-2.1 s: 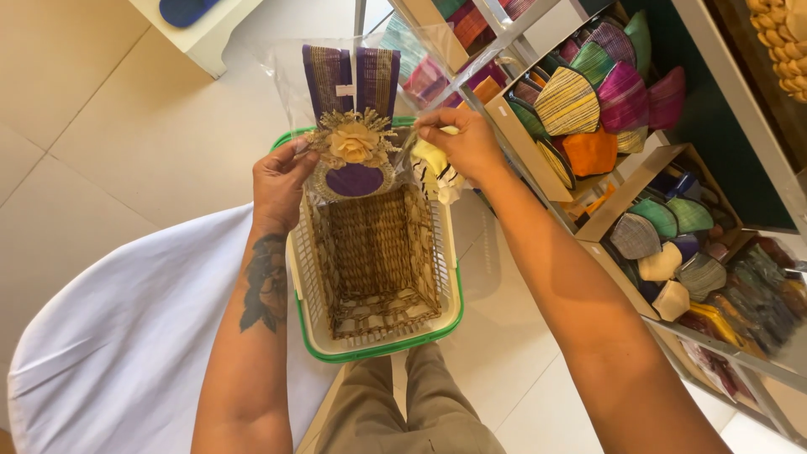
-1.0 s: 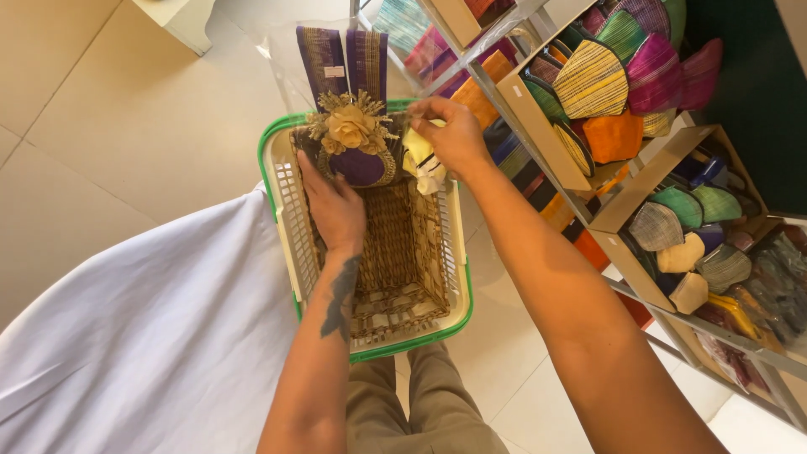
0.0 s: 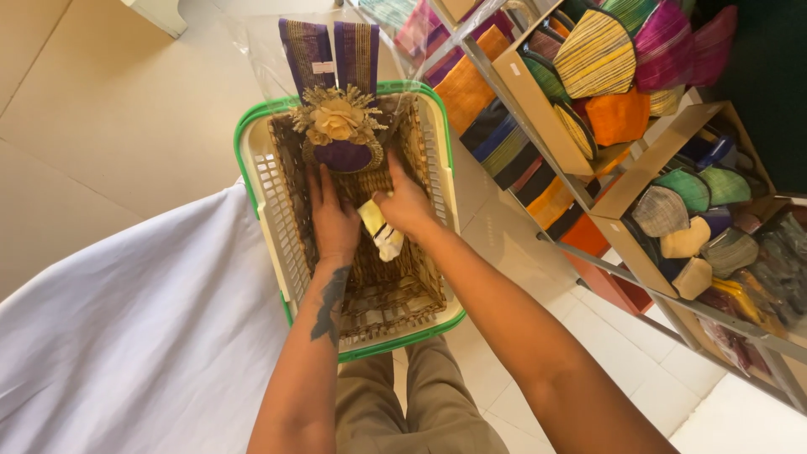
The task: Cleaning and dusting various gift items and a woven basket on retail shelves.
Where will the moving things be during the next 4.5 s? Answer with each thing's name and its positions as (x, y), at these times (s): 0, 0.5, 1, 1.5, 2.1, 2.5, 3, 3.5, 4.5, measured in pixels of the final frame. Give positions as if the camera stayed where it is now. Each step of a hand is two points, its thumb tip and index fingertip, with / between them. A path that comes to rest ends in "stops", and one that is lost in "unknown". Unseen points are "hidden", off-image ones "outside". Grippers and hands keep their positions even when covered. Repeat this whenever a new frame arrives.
pink ribbon medallion in plastic wrap: hidden hidden outside outside outside outside outside outside (733, 429)
yellow patterned dusting cloth: (381, 230) (436, 291) (717, 400) outside outside outside outside outside outside
left hand: (343, 200)/(320, 163) (390, 233)/(425, 217) (758, 375)/(743, 337) outside outside outside outside outside outside/(688, 442)
right hand: (376, 194)/(396, 147) (412, 309)/(417, 268) (745, 387)/(738, 346) outside outside outside outside outside outside

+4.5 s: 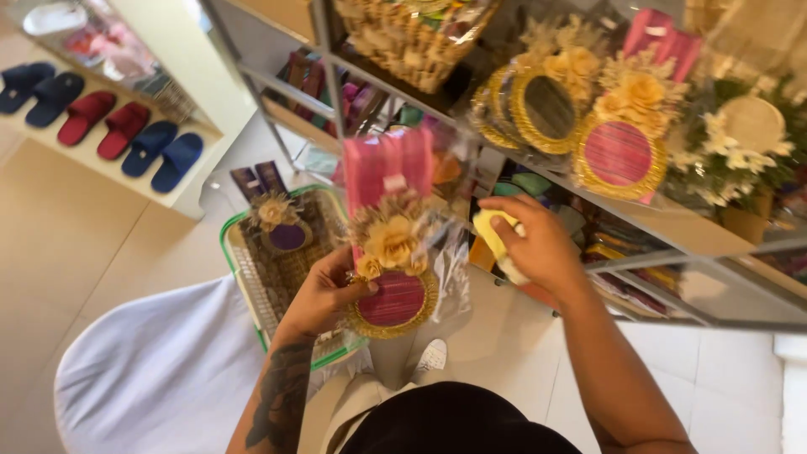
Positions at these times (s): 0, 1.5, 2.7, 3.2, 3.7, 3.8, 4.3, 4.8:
pink ribbon medallion in plastic wrap: (392, 237) (232, 216) (257, 223) (255, 234) stops
yellow patterned dusting cloth: (501, 240) (287, 224) (298, 225) (311, 242) (343, 246) (401, 242) (626, 295) (611, 258)
left hand: (375, 291)/(380, 253) (190, 222)/(192, 213) (214, 212)/(213, 203) (211, 234)/(186, 228) (322, 236)/(357, 237) (379, 243)/(399, 237) (525, 197)/(524, 194) (562, 193)/(560, 193)
right hand: (490, 228)/(482, 201) (260, 199)/(261, 205) (277, 208)/(283, 204) (300, 218)/(305, 220) (330, 264)/(329, 235) (394, 247)/(398, 222) (655, 330)/(645, 253) (648, 207)/(613, 202)

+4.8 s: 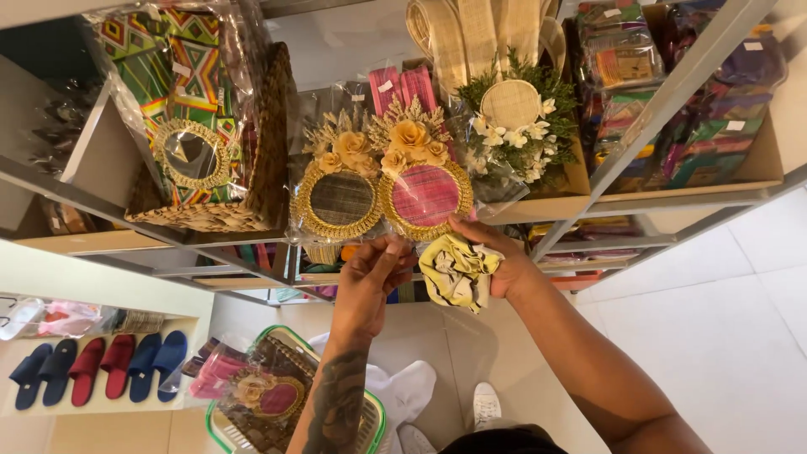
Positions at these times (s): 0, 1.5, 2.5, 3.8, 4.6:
pink ribbon medallion in plastic wrap: (411, 144) (346, 235) (350, 305) (386, 290) (321, 360)
yellow patterned dusting cloth: (459, 271) (408, 371) (445, 306) (455, 292) (353, 351)
left hand: (391, 246)/(398, 242) (352, 302)/(344, 270) (332, 361)/(322, 319) (354, 271)/(356, 264) (303, 375)/(310, 354)
right hand: (457, 220)/(437, 227) (405, 377)/(385, 350) (409, 306)/(404, 299) (431, 304)/(434, 282) (319, 356)/(329, 349)

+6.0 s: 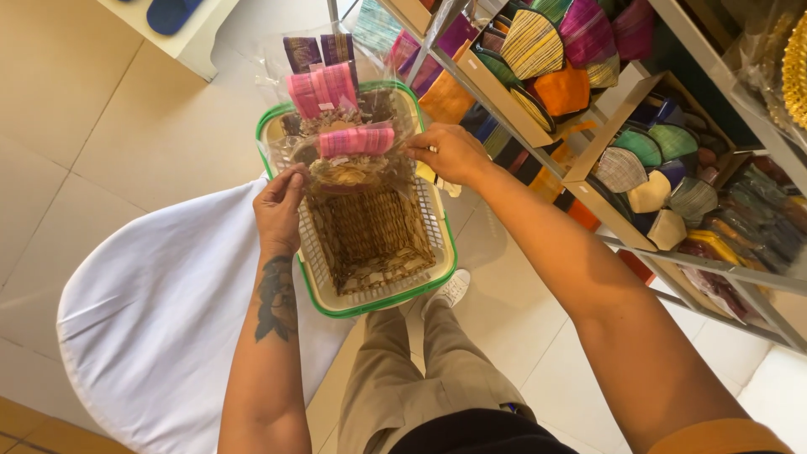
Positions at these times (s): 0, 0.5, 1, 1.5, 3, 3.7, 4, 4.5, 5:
yellow patterned dusting cloth: (435, 174) (421, 166) (427, 166) (417, 163) (642, 276) outside outside (752, 382) outside
left hand: (300, 177)/(301, 166) (303, 178)/(304, 168) (300, 181)/(294, 168) (313, 172)/(299, 159) (704, 265)/(694, 227) outside outside (775, 294)/(785, 266) (745, 321)/(762, 292)
right hand: (409, 154)/(409, 147) (398, 146)/(400, 141) (406, 145)/(408, 119) (406, 147)/(410, 123) (669, 255)/(652, 235) outside outside outside/(761, 317) outside

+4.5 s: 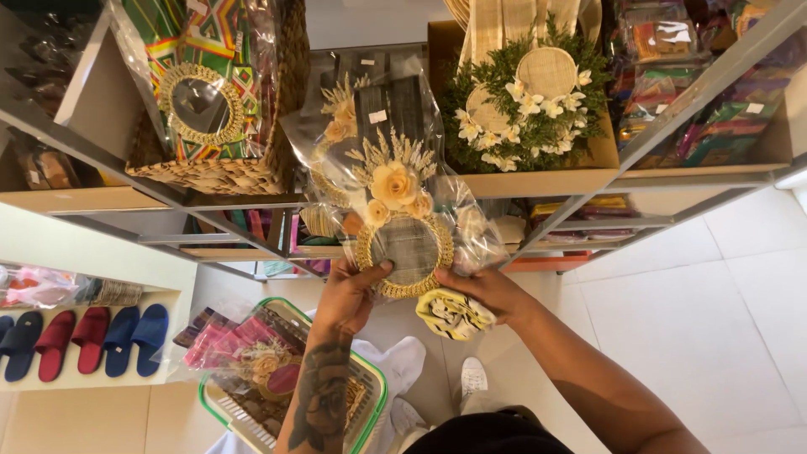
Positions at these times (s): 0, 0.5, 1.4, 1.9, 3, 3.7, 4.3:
black ribbon medallion in plastic wrap: (395, 187) (391, 217) (391, 266) (292, 301) (236, 382) (261, 376) (264, 365)
yellow patterned dusting cloth: (454, 314) (482, 304) (427, 167) (368, 294) (281, 357) (290, 356) (294, 347)
left hand: (386, 267)/(384, 248) (380, 295)/(378, 272) (371, 339)/(370, 311) (279, 361)/(273, 334) (195, 420)/(197, 412) (227, 405)/(229, 397) (230, 399)/(225, 387)
right hand: (442, 272)/(430, 272) (467, 301)/(453, 277) (410, 143)/(399, 120) (321, 283)/(323, 275) (252, 351)/(259, 344) (270, 347)/(276, 343) (275, 338)/(279, 330)

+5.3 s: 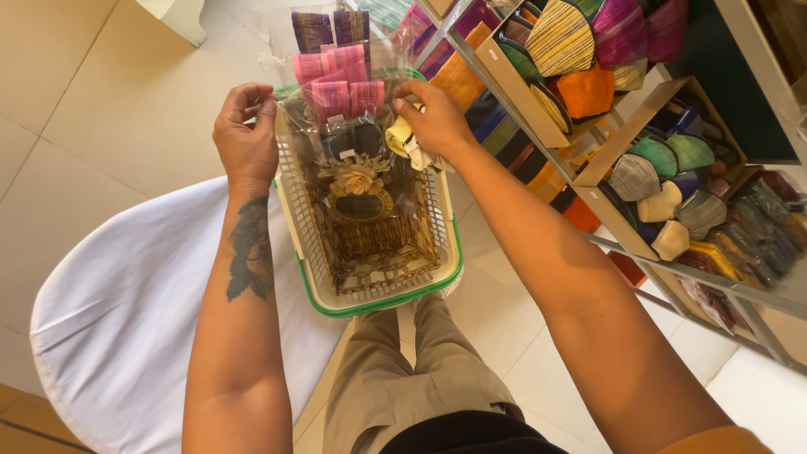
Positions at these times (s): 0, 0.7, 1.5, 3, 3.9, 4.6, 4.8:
black ribbon medallion in plastic wrap: outside outside outside outside (693, 219) (657, 265) (631, 268)
yellow patterned dusting cloth: (410, 141) (416, 180) (480, 289) outside (792, 399) outside outside
left hand: (272, 99)/(269, 90) (272, 126)/(264, 112) (426, 216)/(462, 208) (805, 258)/outside (694, 312)/(719, 267) (660, 364)/(681, 311) (600, 326)/(618, 280)
right hand: (395, 103)/(398, 95) (402, 150)/(403, 146) (478, 301)/(489, 259) outside outside outside outside

